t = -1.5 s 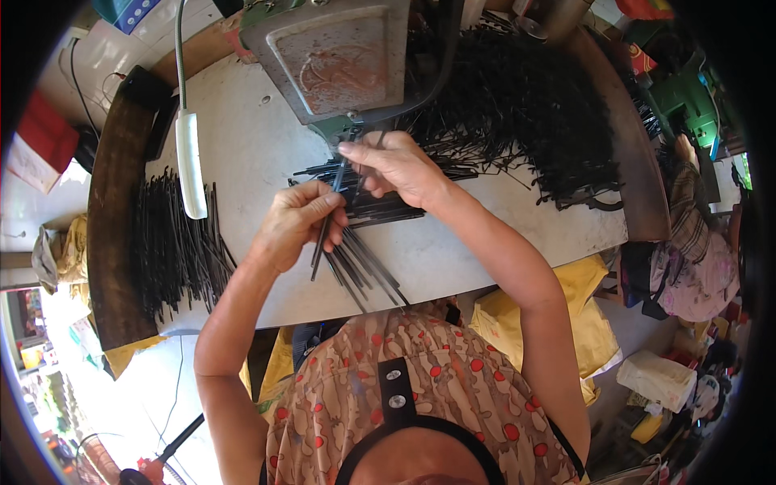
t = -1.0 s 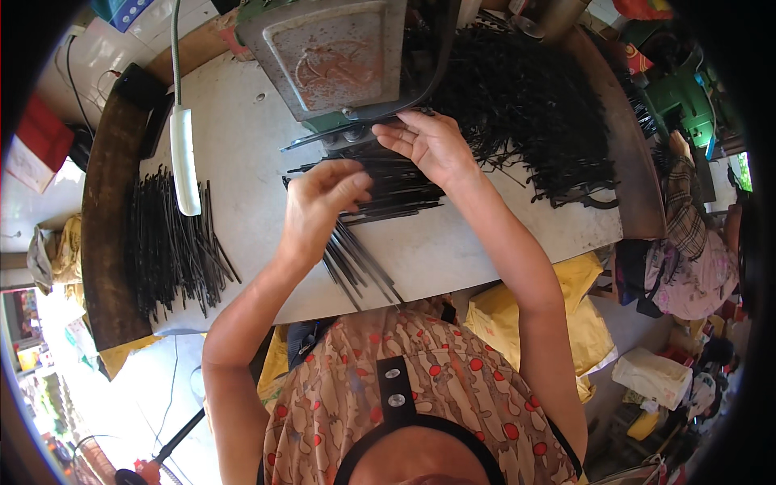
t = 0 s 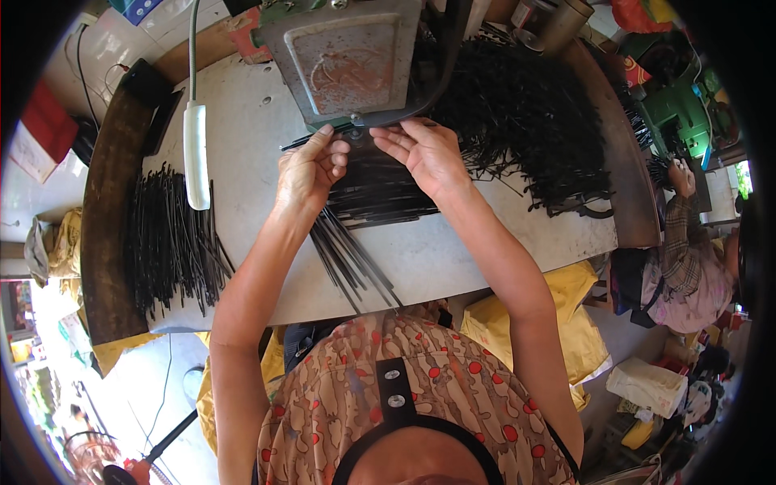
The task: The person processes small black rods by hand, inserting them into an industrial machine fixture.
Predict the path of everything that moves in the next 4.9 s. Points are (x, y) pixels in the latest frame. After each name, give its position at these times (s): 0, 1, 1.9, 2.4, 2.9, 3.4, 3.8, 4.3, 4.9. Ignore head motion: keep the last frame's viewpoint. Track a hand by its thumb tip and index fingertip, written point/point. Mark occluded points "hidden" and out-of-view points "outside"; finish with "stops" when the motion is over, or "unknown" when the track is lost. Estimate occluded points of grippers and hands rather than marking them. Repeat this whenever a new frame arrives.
hinged black rod assembly: (342, 127) (346, 129) (348, 132) (351, 206) (336, 213) stops
thin black wire rod: hidden hidden hidden hidden (431, 204) (432, 205) (425, 206) (401, 211) (380, 215)
left hand: (326, 126)/(336, 134) (328, 130)/(338, 139) (318, 137)/(326, 142) (351, 148)/(355, 152) (350, 160)/(350, 141) (351, 159)/(349, 133) (352, 159)/(350, 134) (353, 156)/(343, 155) (353, 148)/(341, 147)
right hand: (406, 114)/(397, 120) (403, 115)/(391, 119) (471, 144)/(468, 135) (443, 155)/(436, 145) (369, 137)/(367, 147) (370, 135)/(366, 143) (366, 137)/(362, 147) (366, 143)/(364, 156) (362, 141)/(360, 157)

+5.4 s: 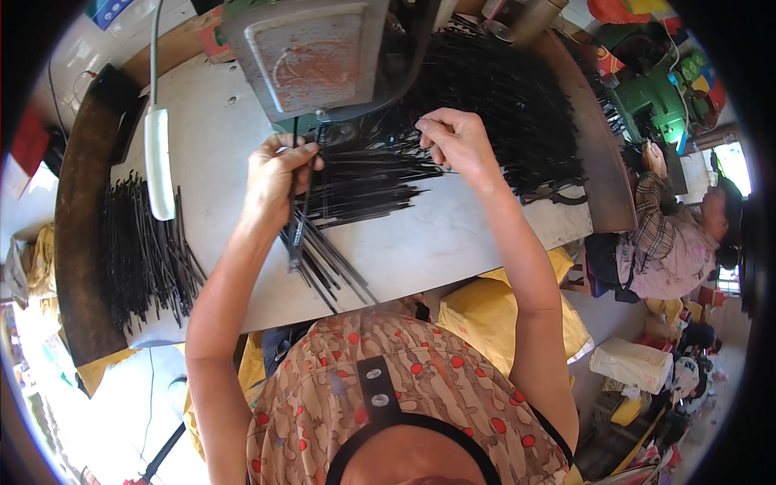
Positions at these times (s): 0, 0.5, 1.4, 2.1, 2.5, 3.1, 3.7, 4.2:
black channel rod: hidden hidden hidden (346, 156) (315, 149) (289, 144) (298, 149) (301, 148)
short black link rod: hidden hidden hidden (374, 148) (358, 136) (340, 134) (335, 130) (335, 129)
left hand: (313, 145)/(304, 144) (234, 199)/(229, 177) (354, 178)/(356, 168) (339, 176)/(341, 163) (314, 160)/(316, 147) (286, 145)/(292, 135) (300, 156)/(304, 141) (306, 152)/(308, 137)
right hand: (423, 124)/(418, 130) (441, 157)/(439, 150) (426, 146)/(427, 140) (377, 154)/(377, 151) (365, 140)/(365, 145) (349, 138)/(349, 141) (346, 136)/(346, 140) (342, 133)/(344, 138)

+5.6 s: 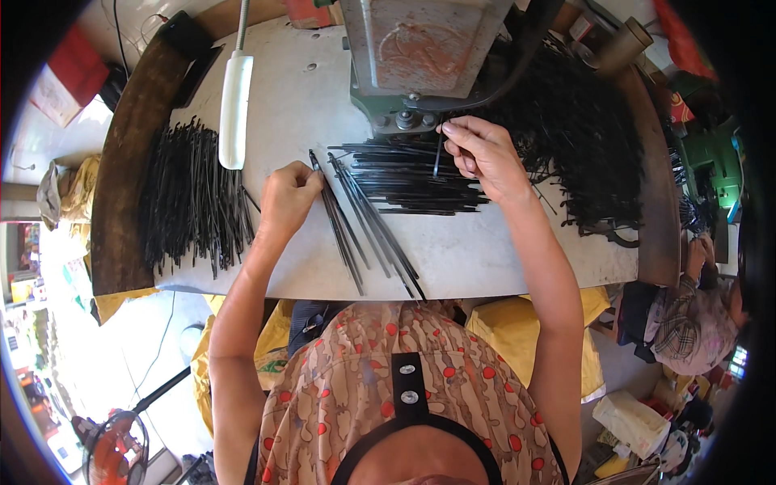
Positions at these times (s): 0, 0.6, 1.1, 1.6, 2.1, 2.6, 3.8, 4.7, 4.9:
black channel rod: (439, 148) (449, 136) (453, 116) (449, 117) (447, 113) (446, 112) (436, 117) (418, 109) (416, 110)
long black rod: (336, 218) (355, 191) (320, 136) (345, 147) (347, 147) (334, 154) (370, 126) (360, 109) (358, 112)
left hand: (319, 174)/(313, 182) (383, 131)/(386, 143) (345, 120)/(348, 104) (376, 139)/(378, 119) (378, 135)/(379, 115) (369, 134)/(381, 114) (412, 164)/(401, 136) unknown
right hand: (446, 126)/(441, 134) (449, 133)/(447, 134) (453, 111)/(448, 111) (448, 112)/(442, 108) (444, 107)/(438, 102) (442, 109)/(437, 104) (456, 111)/(444, 110) (461, 102)/(446, 102) (459, 103)/(445, 105)

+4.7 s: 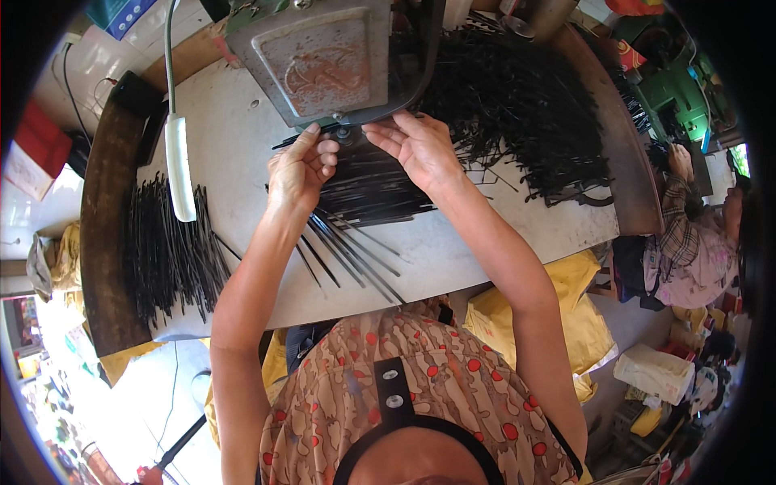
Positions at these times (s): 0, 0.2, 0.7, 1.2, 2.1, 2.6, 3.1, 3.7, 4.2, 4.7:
black channel rod: (358, 124) (356, 125) (324, 131) (351, 196) (338, 216) (341, 214) stops
long black rod: (303, 137) (302, 140) (300, 146) (334, 178) (327, 204) (330, 202) (330, 202) (328, 195) stops
thin black wire rod: hidden hidden hidden hidden (424, 202) (422, 203) (418, 204) (382, 210) (376, 212) (374, 216)
right hand: (396, 106)/(384, 110) (395, 108)/(383, 113) (404, 123)/(395, 131) (526, 150)/(526, 140) (365, 143)/(367, 140) (355, 134)/(352, 145) (355, 136)/(355, 148) (351, 140)/(352, 154) stops

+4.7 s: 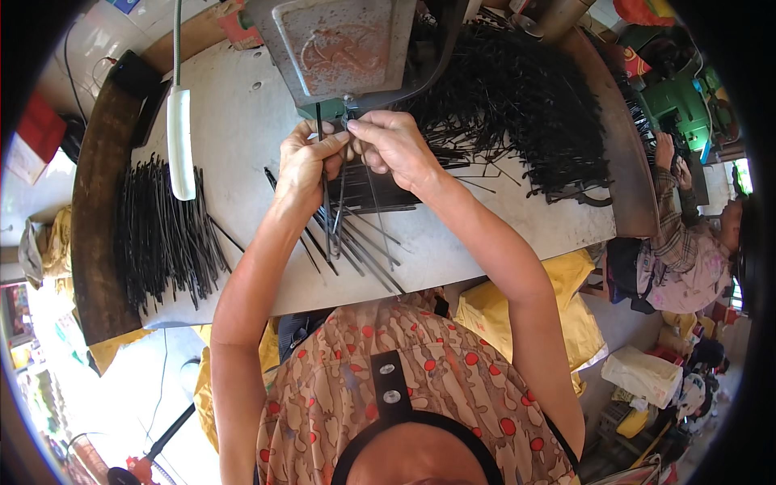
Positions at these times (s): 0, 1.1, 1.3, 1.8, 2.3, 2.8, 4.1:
black channel rod: hidden hidden hidden hidden (322, 136) (324, 136) (342, 139)
left hand: (344, 129)/(330, 126) (320, 184)/(320, 169) (360, 184)/(372, 173) (375, 178)/(378, 169) (324, 140)/(326, 129) (327, 137)/(327, 132) (356, 154)/(355, 145)
right hand: (353, 123)/(354, 140) (447, 142)/(443, 134) (447, 148)/(441, 139) (447, 146)/(443, 147) (436, 150)/(433, 144) (371, 134)/(369, 135) (360, 130)/(359, 140)

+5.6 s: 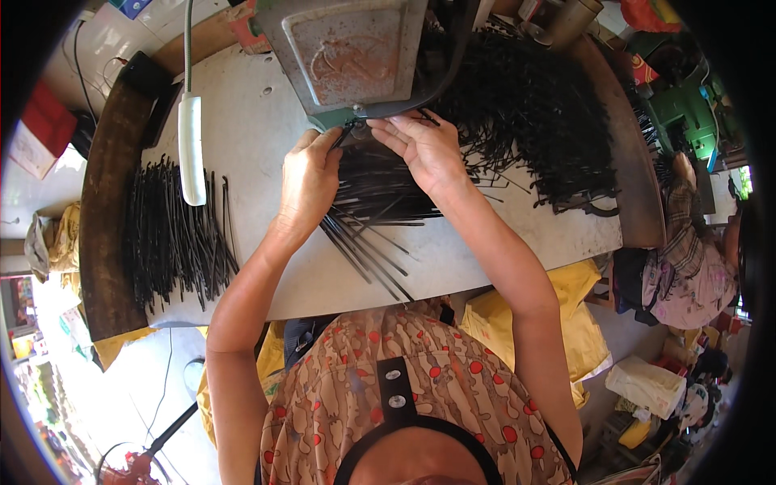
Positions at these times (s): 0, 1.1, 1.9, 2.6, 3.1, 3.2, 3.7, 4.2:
black channel rod: (403, 118) (401, 116) (363, 162) (374, 118) (373, 115) (372, 116) (346, 119) (359, 190)
long black rod: (315, 164) (306, 170) (340, 216) (316, 129) (316, 128) (315, 131) (312, 134) (341, 184)
left hand: (338, 150)/(339, 129) (335, 148)/(341, 129) (355, 202)/(355, 208) (328, 118)/(338, 126) (329, 116)/(340, 126) (329, 118)/(340, 129) (321, 120)/(334, 128) (329, 141)/(336, 143)
right hand: (396, 113)/(390, 108) (395, 112)/(389, 107) (354, 161)/(355, 163) (408, 105)/(395, 103) (405, 104)/(393, 105) (405, 105)/(393, 107) (419, 129)/(409, 136) (526, 151)/(526, 143)

